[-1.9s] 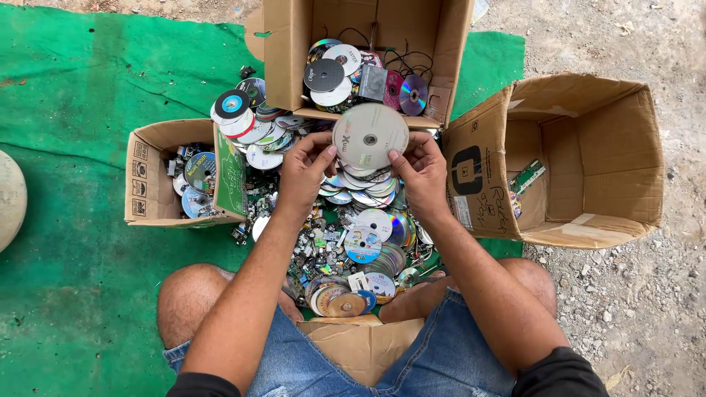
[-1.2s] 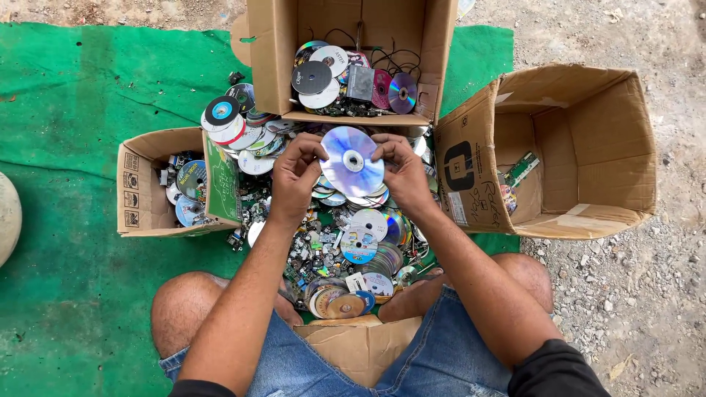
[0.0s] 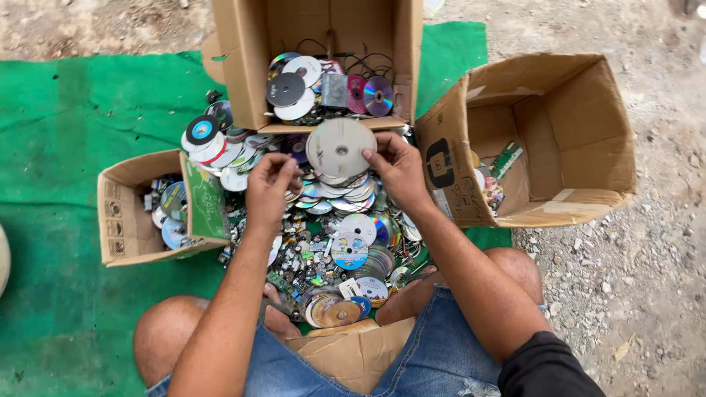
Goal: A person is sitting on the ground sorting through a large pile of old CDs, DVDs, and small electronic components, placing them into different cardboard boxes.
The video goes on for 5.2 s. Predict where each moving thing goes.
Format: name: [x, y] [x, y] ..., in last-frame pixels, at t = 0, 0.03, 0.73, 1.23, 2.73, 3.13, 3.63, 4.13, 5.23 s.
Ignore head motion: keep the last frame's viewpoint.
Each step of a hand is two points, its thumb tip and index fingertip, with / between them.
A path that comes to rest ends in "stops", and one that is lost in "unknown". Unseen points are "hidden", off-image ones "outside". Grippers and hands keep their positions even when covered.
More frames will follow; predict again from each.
white DVD with purple underside: [341, 149] [349, 142] [477, 156] [470, 172] hidden hidden hidden hidden hidden
blue cartoon-printed disc: [350, 251] [350, 251] [350, 251] [350, 251] [350, 251] [352, 255] [347, 158] [330, 169] [334, 168]
left hand: [292, 162]/[293, 162] [291, 162]/[292, 162] [314, 194]/[314, 193] [315, 197]/[315, 195] [297, 171]/[301, 171] [295, 169]/[300, 170] [323, 187]/[314, 166] [315, 183]/[308, 157] [320, 181]/[313, 153]
right hand: [363, 150]/[368, 139] [369, 146]/[374, 135] [486, 167]/[495, 162] [484, 186]/[483, 177] [352, 268]/[336, 241] [361, 253]/[348, 235] [374, 180]/[373, 167] [350, 188]/[348, 183] [353, 188]/[352, 184]

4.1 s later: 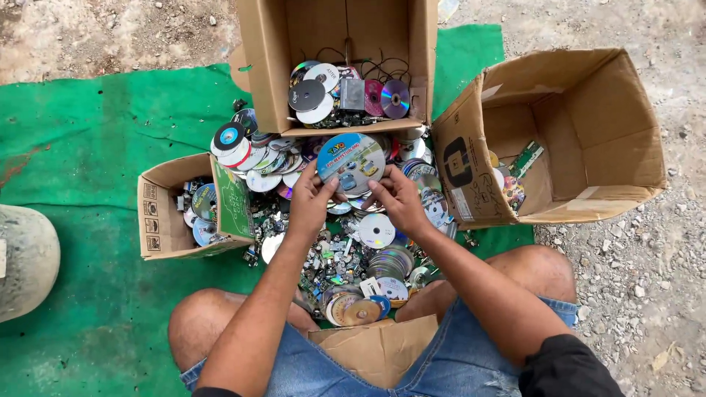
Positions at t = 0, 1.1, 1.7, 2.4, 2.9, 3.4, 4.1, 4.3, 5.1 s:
blue cartoon-printed disc: [351, 164] [355, 164] [361, 159] [351, 173] [383, 150] [389, 107] [396, 98] stops
white DVD with small logo: [376, 230] [376, 230] [376, 230] [376, 230] [376, 230] [376, 230] [376, 230] [372, 229] [368, 186]
left hand: [336, 179]/[330, 155] [341, 177]/[334, 152] [349, 177]/[328, 151] [329, 170]/[344, 162] [339, 175]/[344, 166] [340, 180]/[345, 177] [335, 177]/[340, 174] [337, 178]/[342, 174] [339, 174]/[335, 164]
right hand: [370, 183]/[368, 179] [372, 183]/[371, 179] [384, 177]/[380, 167] [372, 188]/[365, 180] [399, 169]/[402, 154] [395, 119]/[409, 108] [382, 211]/[383, 203] [381, 233]/[378, 205] [392, 182]/[391, 164]

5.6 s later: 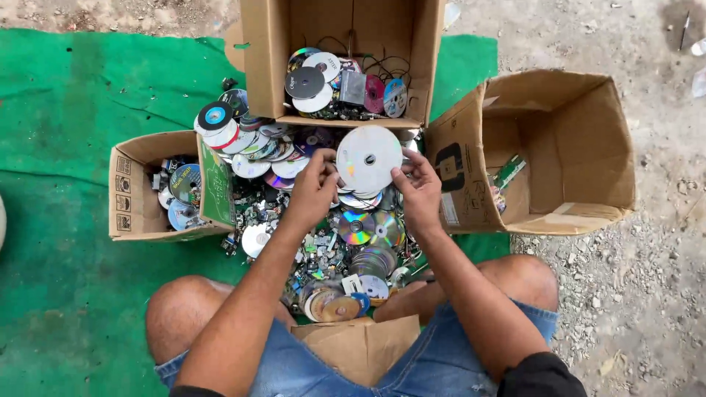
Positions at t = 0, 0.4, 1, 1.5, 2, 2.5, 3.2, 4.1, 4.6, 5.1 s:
white DVD with small logo: [370, 160] [362, 158] [358, 163] [357, 162] [385, 144] [540, 120] [476, 175] hidden hidden hidden
left hand: [334, 175]/[339, 157] [325, 171]/[331, 152] [332, 163]/[338, 139] [341, 169]/[334, 135] [336, 160]/[334, 141] [336, 177]/[335, 169] [337, 194]/[339, 189] [311, 153]/[315, 144] [310, 147]/[315, 140] [317, 148]/[321, 142]
right hand: [396, 168]/[403, 150] [385, 173]/[394, 152] [380, 177]/[375, 176] [378, 177]/[375, 171] [394, 166]/[397, 157] [549, 138]/[558, 123] [493, 188]/[496, 180] [365, 219]/[354, 218] [331, 236]/[330, 233] [321, 247]/[324, 241]

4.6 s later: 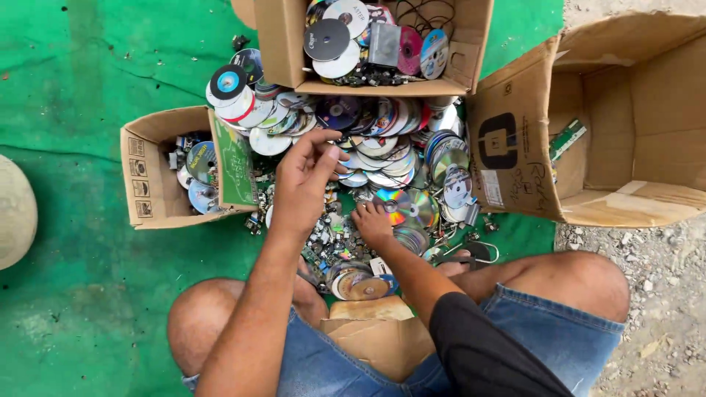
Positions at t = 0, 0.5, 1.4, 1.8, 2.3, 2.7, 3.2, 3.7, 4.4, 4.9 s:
small dark circuit board with metal back: hidden hidden [371, 200] [406, 170] [398, 161] [407, 166] [403, 161] [414, 105] hidden hidden
left hand: [335, 149]/[340, 138] [343, 149]/[348, 139] [344, 145]/[347, 136] [392, 174]/[395, 163] [384, 163]/[384, 164] [395, 169]/[393, 157] [388, 166]/[388, 153] [344, 140]/[346, 132] stops
right hand: [356, 219]/[356, 216] [346, 230]/[348, 224] [368, 205]/[366, 202] [415, 175]/[412, 149] [412, 169]/[413, 147] [422, 168]/[423, 165] [418, 168]/[418, 158] [426, 113]/[426, 103] [367, 188]/[360, 181] [370, 210]/[371, 209]

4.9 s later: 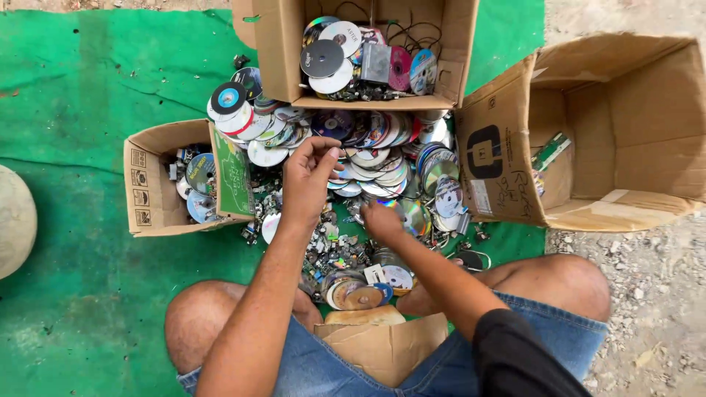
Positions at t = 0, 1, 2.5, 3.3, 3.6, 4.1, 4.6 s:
small dark green circuit board: [364, 210] [390, 170] [391, 171] [390, 168] [389, 169] [411, 121] [406, 100]
left hand: [337, 150]/[340, 145] [380, 177]/[385, 174] [380, 170]/[385, 156] [380, 171]/[382, 156] [378, 171]/[374, 156] [354, 159]/[355, 151] [355, 162]/[357, 155]
right hand: [365, 220]/[366, 219] [403, 182]/[405, 164] [400, 179]/[395, 184] [402, 179]/[397, 172] [402, 176]/[399, 171] [419, 126]/[421, 127] [401, 104]/[408, 100]

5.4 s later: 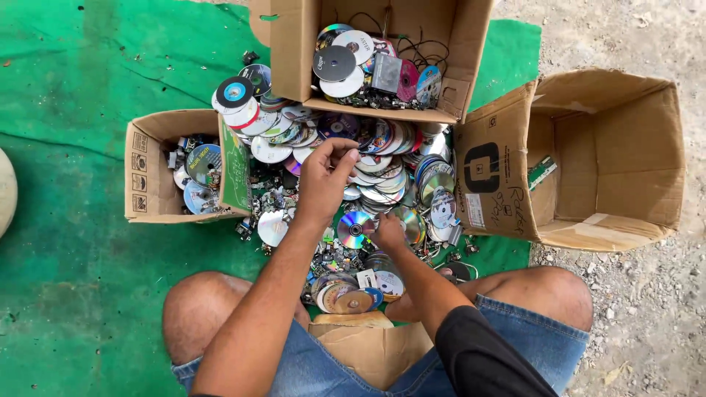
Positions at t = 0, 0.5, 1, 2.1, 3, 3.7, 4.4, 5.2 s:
white disc with rainbow underside: [356, 229] [353, 219] [405, 169] [430, 148] [609, 125] [507, 182] [524, 180] hidden
left hand: [355, 152]/[357, 147] [353, 148]/[356, 145] [380, 169]/[371, 150] [358, 151]/[364, 154] [366, 174]/[367, 175] [363, 196]/[364, 195] [364, 168]/[367, 166] [344, 146]/[350, 147]
right hand: [370, 234]/[376, 219] [359, 220]/[361, 217] [419, 198]/[421, 189] [448, 165]/[440, 165] [613, 136]/[613, 124] [516, 199]/[506, 190] [438, 174]/[435, 171] [415, 210]/[420, 213]

